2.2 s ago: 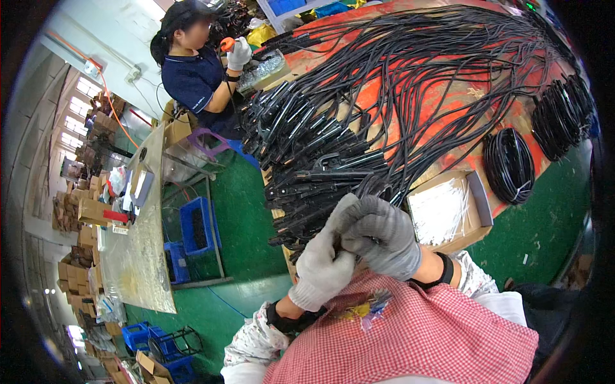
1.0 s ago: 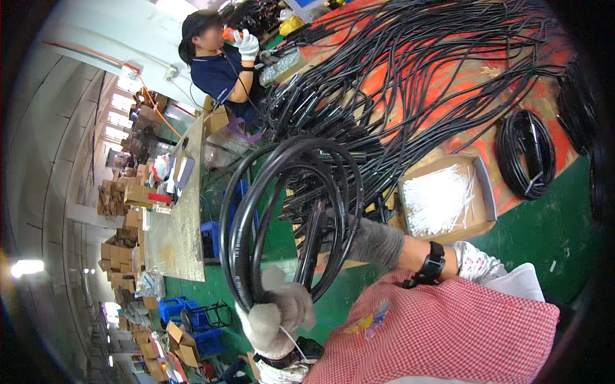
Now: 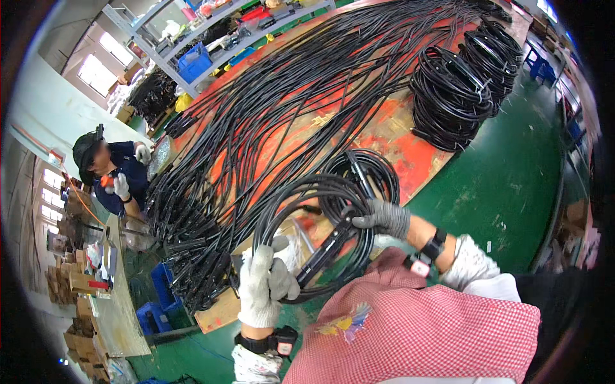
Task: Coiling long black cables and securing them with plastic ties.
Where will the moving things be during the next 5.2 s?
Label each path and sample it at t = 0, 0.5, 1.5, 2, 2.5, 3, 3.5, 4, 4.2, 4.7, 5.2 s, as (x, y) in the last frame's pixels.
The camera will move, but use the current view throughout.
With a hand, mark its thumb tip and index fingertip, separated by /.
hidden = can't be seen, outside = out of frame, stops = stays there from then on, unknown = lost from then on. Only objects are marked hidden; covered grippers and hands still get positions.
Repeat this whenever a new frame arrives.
black cable with clamp: (315, 237) (350, 193) (358, 199) (354, 203) (355, 194) (345, 193) stops
black cable with clamp: hidden hidden hidden hidden hidden hidden hidden hidden hidden (171, 251) (151, 243)
left hand: (263, 252)/(285, 250) (385, 219)/(371, 204) (348, 204)/(312, 206) (335, 184)/(308, 178) (336, 183)/(310, 181) (257, 278)/(249, 274) (237, 342)/(243, 339) (214, 305)/(215, 301) (209, 294)/(208, 289) (163, 274)/(164, 267) (140, 265)/(144, 255)
right hand: (351, 222)/(343, 215) (353, 125)/(354, 131) (376, 170)/(363, 150) (364, 174)/(363, 157) (350, 165)/(333, 153) (327, 215)/(324, 199) (252, 331)/(249, 323) (238, 277)/(238, 271) (237, 274)/(238, 271) (183, 246)/(186, 237) (157, 259)/(162, 253)

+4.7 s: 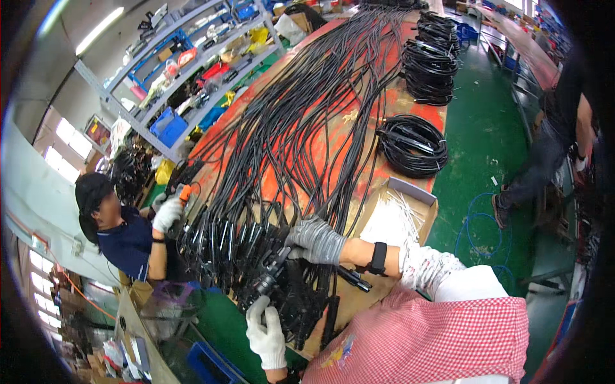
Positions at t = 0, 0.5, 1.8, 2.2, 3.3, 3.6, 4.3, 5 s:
black cable with clamp: (272, 274) (258, 259) (258, 366) outside outside outside (322, 340) (343, 281)
left hand: (271, 311)/(266, 303) (242, 305)/(237, 292) outside outside outside outside (311, 365)/(320, 364) (340, 294)/(348, 302)
right hand: (291, 257)/(289, 245) (277, 275)/(279, 266) (243, 317)/(237, 315) (283, 321)/(298, 306) (273, 259)/(264, 259) (306, 248)/(310, 240) (345, 322)/(342, 312) (387, 223)/(383, 223)

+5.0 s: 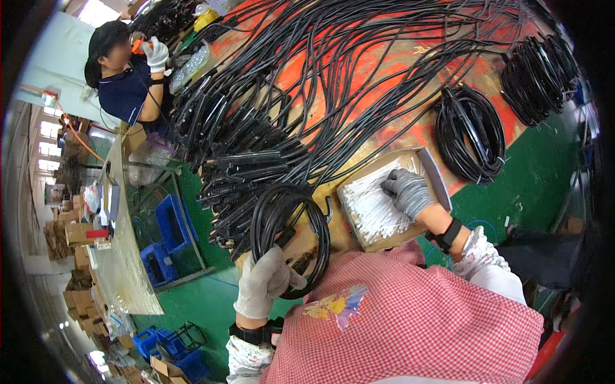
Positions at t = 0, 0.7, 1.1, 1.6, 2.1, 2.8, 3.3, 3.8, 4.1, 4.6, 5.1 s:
black cable with clamp: (289, 240) (310, 228) (305, 226) (304, 231) (306, 231) (281, 245) (362, 190) (474, 120) (452, 131) (458, 134) (468, 128)
white plastic zip tie: hidden (282, 240) (277, 261) (266, 253) (254, 273) (233, 309) (308, 358) (511, 182) (489, 175) (505, 159) (503, 166)
left hand: (277, 253)/(281, 265) (303, 258)/(309, 261) (294, 250)/(297, 225) (296, 249)/(300, 223) (293, 253)/(298, 236) (227, 256)/(255, 241) (315, 271)/(326, 251) (495, 183)/(483, 183) (468, 159)/(463, 182) (485, 173)/(473, 177) (426, 170)/(412, 166)
right hand: (389, 192)/(385, 187) (333, 243)/(329, 233) (318, 249)/(314, 234) (298, 234)/(293, 215) (282, 247)/(282, 233) (338, 236)/(334, 236) (421, 174)/(415, 167) (479, 84)/(481, 82) (451, 89)/(451, 81) (465, 78)/(465, 62) (500, 142)/(500, 122)

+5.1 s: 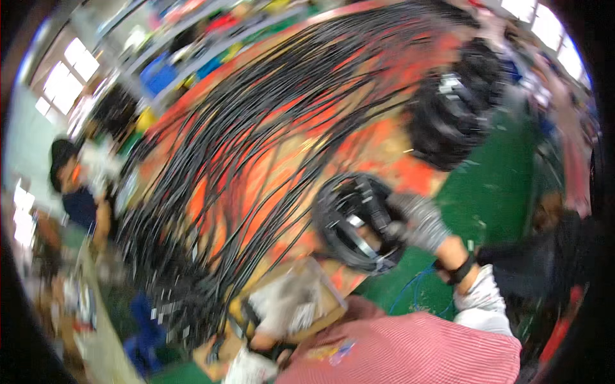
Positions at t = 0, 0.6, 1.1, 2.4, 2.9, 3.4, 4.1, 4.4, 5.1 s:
black cable with clamp: hidden hidden hidden hidden (163, 316) (124, 367) (151, 370) (155, 382) (143, 376)
white plastic zip tie: (383, 266) (378, 279) (378, 279) (378, 279) (378, 279) hidden hidden hidden hidden
left hand: (298, 291)/(292, 283) (238, 335)/(224, 320) (249, 326)/(238, 316) (209, 337)/(203, 325) (177, 345)/(180, 351) (111, 374)/(108, 366) (132, 365)/(146, 375) (138, 372)/(152, 382) (127, 368)/(126, 363)
right hand: (391, 229)/(392, 204) (312, 330)/(317, 317) (263, 342)/(267, 333) (225, 343)/(231, 338) (193, 326)/(187, 310) (213, 270)/(225, 267) (134, 331)/(155, 326) (133, 342)/(150, 334) (175, 357)/(177, 352)

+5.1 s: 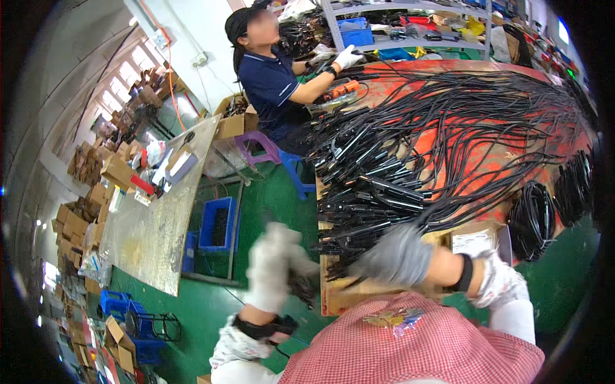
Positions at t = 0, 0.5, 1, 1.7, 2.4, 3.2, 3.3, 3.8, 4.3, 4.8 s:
black cable with clamp: (293, 269) (237, 275) (338, 279) (387, 275) (414, 248) (422, 253) stops
white plastic zip tie: hidden hidden hidden hidden hidden (401, 237) (404, 233) (418, 235) stops
left hand: (289, 245)/(295, 237) (177, 259)/(193, 272) (318, 290)/(313, 289) (354, 283)/(357, 277) (397, 245)/(395, 257) (423, 260)/(421, 258) (419, 259)/(419, 249) (424, 254)/(416, 240) stops
right hand: (376, 258)/(380, 254) (444, 206)/(457, 217) (392, 221)/(398, 216) (391, 259)/(394, 244) (472, 251)/(472, 249) (422, 266)/(421, 251) (425, 264)/(424, 250) (425, 247)/(432, 214) (424, 244)/(427, 215) (430, 246)/(432, 219)

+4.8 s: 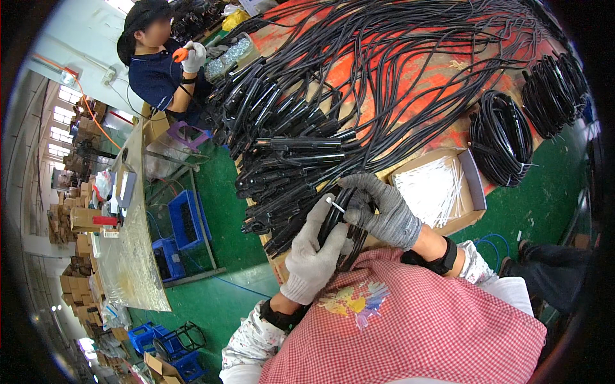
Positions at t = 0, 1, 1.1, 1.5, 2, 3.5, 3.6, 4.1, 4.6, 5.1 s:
black cable with clamp: (344, 223) (347, 220) (346, 219) (362, 214) (330, 272) (506, 130) (506, 131) (505, 131) (499, 136) (518, 129)
white plastic zip tie: (335, 204) (339, 215) (336, 209) hidden hidden (517, 184) (519, 184) (507, 183) (499, 189) (525, 175)
left hand: (344, 227)/(331, 202) (334, 227)/(327, 204) (339, 224)/(333, 203) (327, 220)/(338, 220) (341, 340)/(321, 306) (518, 176)/(504, 177) (515, 165)/(504, 187) (507, 163)/(493, 176) (486, 114)/(472, 105) (516, 112)/(500, 100)
right hand: (346, 216)/(342, 179) (358, 226)/(355, 219) (355, 211)/(350, 210) (336, 231)/(322, 224) (378, 295)/(371, 293) (493, 89)/(485, 82) (493, 89)/(484, 84) (500, 102)/(494, 85) (519, 168)/(501, 184) (529, 155)/(518, 166)

